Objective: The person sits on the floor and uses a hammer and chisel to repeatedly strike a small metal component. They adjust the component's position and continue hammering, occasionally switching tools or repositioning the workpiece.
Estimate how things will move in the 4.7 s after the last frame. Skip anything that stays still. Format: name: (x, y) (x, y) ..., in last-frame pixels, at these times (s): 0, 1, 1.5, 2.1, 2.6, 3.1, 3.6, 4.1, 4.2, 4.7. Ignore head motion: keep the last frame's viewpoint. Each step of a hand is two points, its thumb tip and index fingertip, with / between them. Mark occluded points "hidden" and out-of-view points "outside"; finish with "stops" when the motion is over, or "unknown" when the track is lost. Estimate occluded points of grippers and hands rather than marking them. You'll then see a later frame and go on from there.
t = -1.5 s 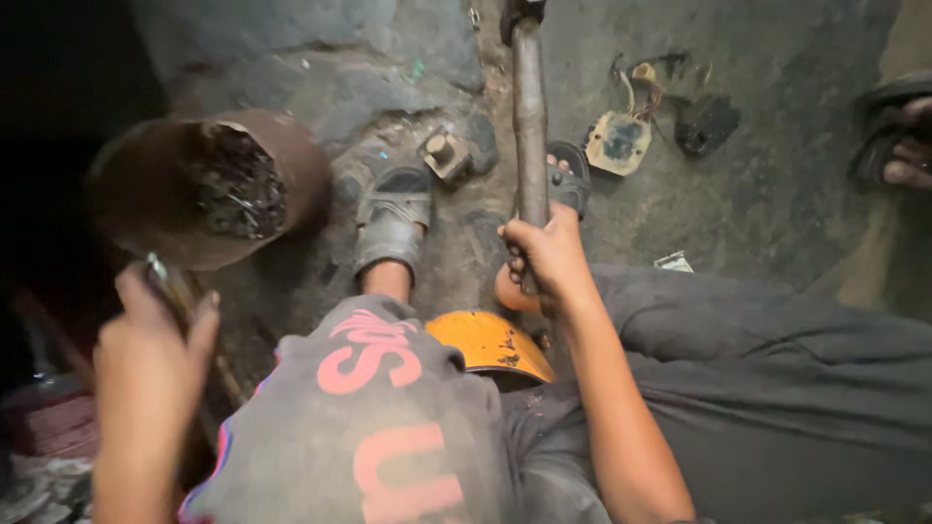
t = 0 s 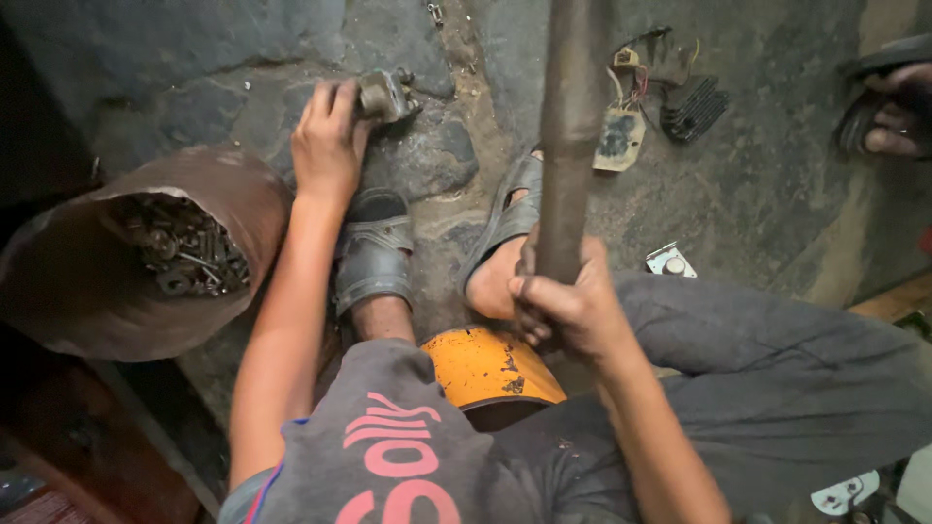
metal-handled hammer: (575, 87) (487, 153) (584, 116) (480, 172) (414, 184) (493, 168) (493, 164) (520, 86) (434, 139) (461, 163)
small metal solenoid with bracket and studs: (384, 98) (337, 72) (343, 73) (338, 98) (296, 86) (346, 38) (320, 50) (339, 65) (339, 65) (280, 72)
left hand: (365, 124)/(352, 82) (350, 101)/(294, 47) (348, 113)/(289, 50) (342, 126)/(289, 62) (350, 122)/(253, 77) (365, 76)/(317, 8) (268, 46)/(315, 68) (267, 88)/(287, 81) (266, 87)/(263, 69) (290, 59)/(244, 57)
right hand: (519, 285)/(538, 282) (487, 270)/(497, 286) (474, 271)/(494, 269) (484, 301)/(490, 296) (441, 294)/(448, 296) (489, 275)/(497, 274) (491, 273)/(500, 272) (457, 250)/(475, 243) (431, 246)/(445, 242) (460, 272)/(466, 275)

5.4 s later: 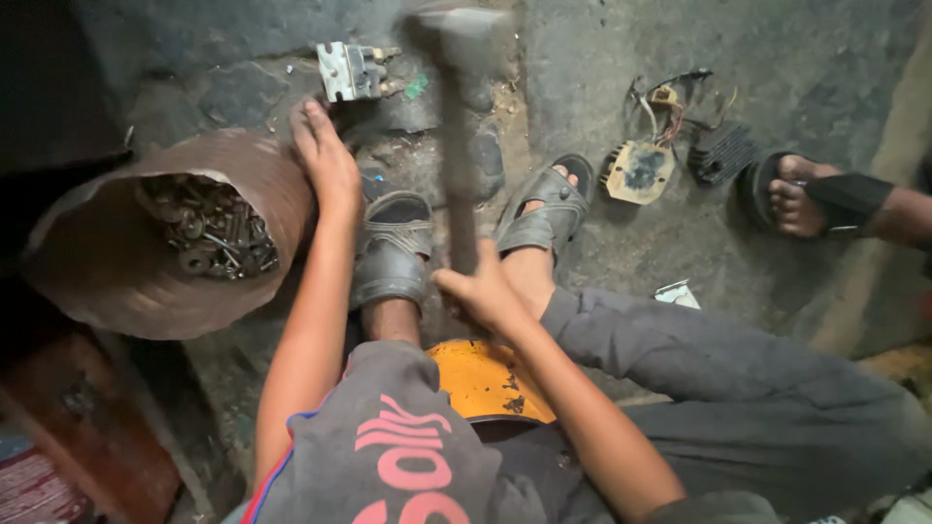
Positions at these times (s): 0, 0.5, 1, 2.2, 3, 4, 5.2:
metal-handled hammer: (457, 146) (520, 175) (531, 144) (523, 110) (523, 109) (534, 111) (562, 67)
small metal solenoid with bracket and studs: (354, 71) (289, 59) (398, 116) (516, 353) (506, 355) (446, 196) (469, 114)
left hand: (301, 72)/(299, 69) (321, 45)/(219, 50) (419, 126)/(385, 76) (459, 501)/(603, 444) (471, 420)/(542, 377) (442, 210)/(423, 150) (477, 145)/(459, 69)
right hand: (438, 269)/(450, 258) (507, 278)/(516, 278) (519, 229)/(521, 232) (505, 176)/(507, 183) (495, 164)/(506, 183) (501, 135)/(496, 146) (509, 106)/(505, 116)

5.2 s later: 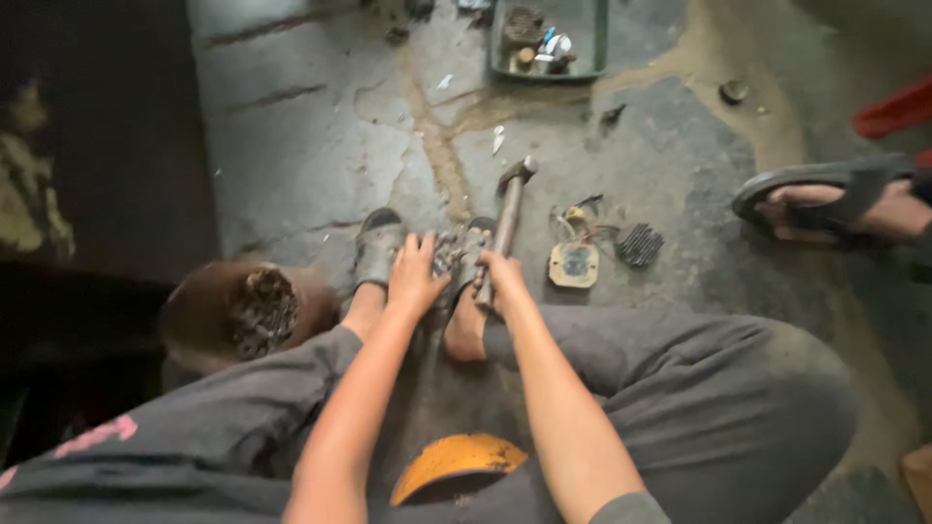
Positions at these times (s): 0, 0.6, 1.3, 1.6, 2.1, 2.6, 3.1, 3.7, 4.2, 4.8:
small metal solenoid with bracket and studs: (444, 256) (436, 282) (436, 267) (433, 267) (435, 275) (441, 276) (441, 276) (445, 261) stops
left hand: (452, 276)/(431, 228) (448, 248)/(429, 251) (429, 261)/(436, 248) (432, 256)/(429, 244) (440, 256)/(433, 252) (442, 260)/(436, 254) (443, 257)/(437, 253) (459, 286)/(435, 246) (432, 277)/(436, 247) (440, 290)/(438, 233)

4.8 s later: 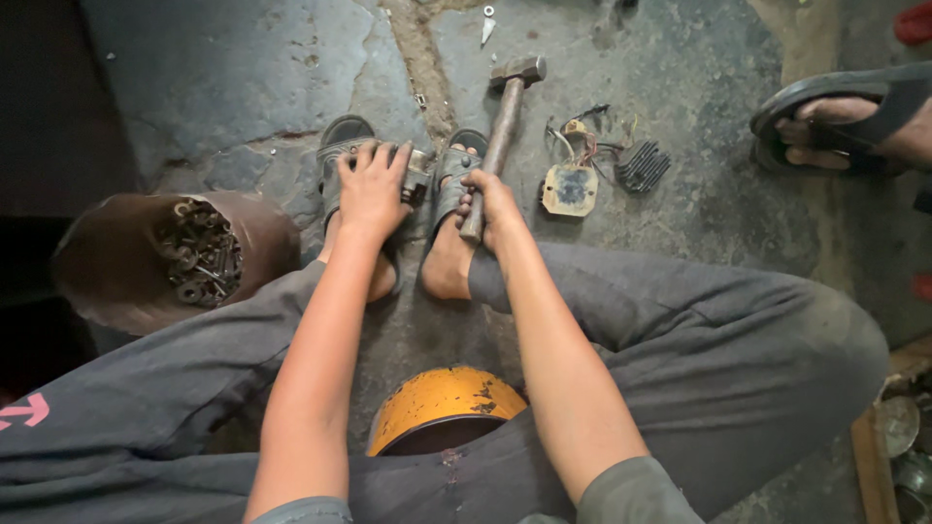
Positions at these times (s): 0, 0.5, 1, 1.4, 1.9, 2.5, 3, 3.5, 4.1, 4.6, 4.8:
small metal solenoid with bracket and studs: (417, 175) (416, 160) (411, 171) (409, 137) (435, 135) (407, 166) (412, 201) (413, 199) (413, 214) (418, 187) (408, 193)
left hand: (413, 208)/(408, 138) (396, 157)/(403, 122) (411, 161)/(402, 149) (417, 132)/(407, 100) (443, 160)/(414, 126) (411, 180)/(399, 155) (401, 223)/(411, 177) (422, 219)/(402, 159) (414, 231)/(412, 169) (432, 206)/(414, 161) (418, 175)/(412, 162)

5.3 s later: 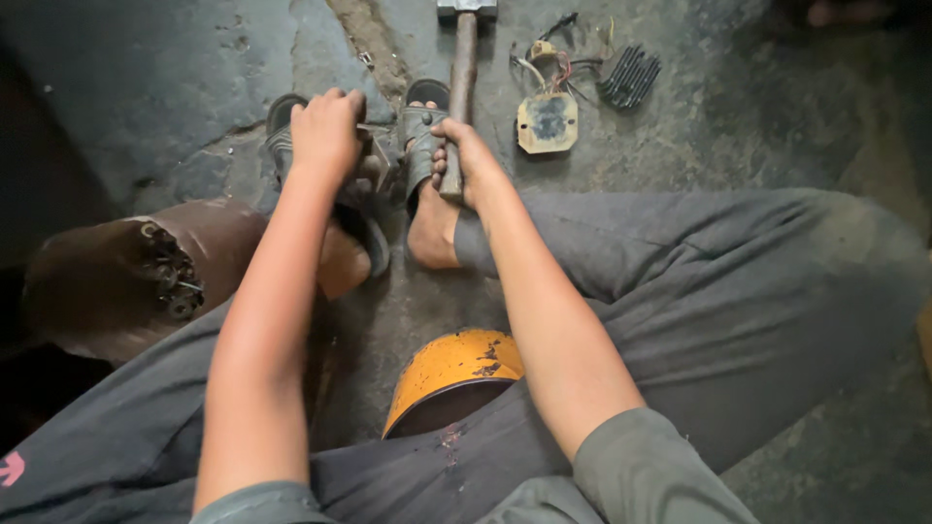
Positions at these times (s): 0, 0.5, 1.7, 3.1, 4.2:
left hand: (372, 123)/(371, 96) (380, 190)/(382, 129) unknown
right hand: (425, 115)/(436, 132) (423, 112)/(433, 131) (421, 90)/(424, 109) (440, 108)/(445, 116) (430, 106)/(444, 114)

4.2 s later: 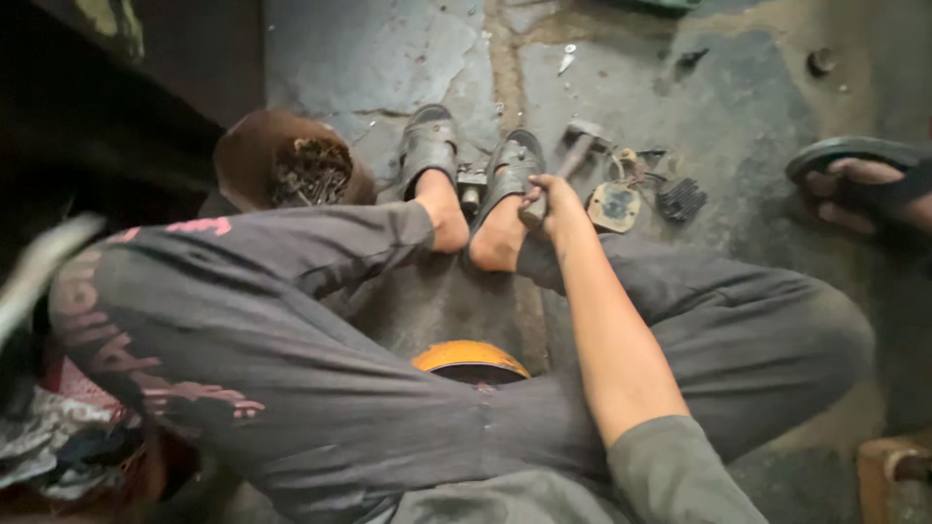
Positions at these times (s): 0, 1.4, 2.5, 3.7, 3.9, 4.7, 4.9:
metal-handled hammer: (565, 166) (562, 128) (559, 137) (583, 123) (516, 145) (508, 144) (533, 113)
orange-handled screwdriver (chisel): (36, 269) (452, 119) (480, 134) (465, 134) stops
left hand: (177, 339)/(135, 332) (480, 126)/(448, 108) (489, 146)/(481, 126) (484, 146)/(473, 130) (483, 151)/(471, 141) stops
right hand: (530, 166)/(537, 176) (558, 188)/(548, 210) (528, 226)/(537, 223) (539, 262)/(560, 260) (516, 241)/(527, 236) (502, 237)/(519, 232) (530, 256)/(545, 246)

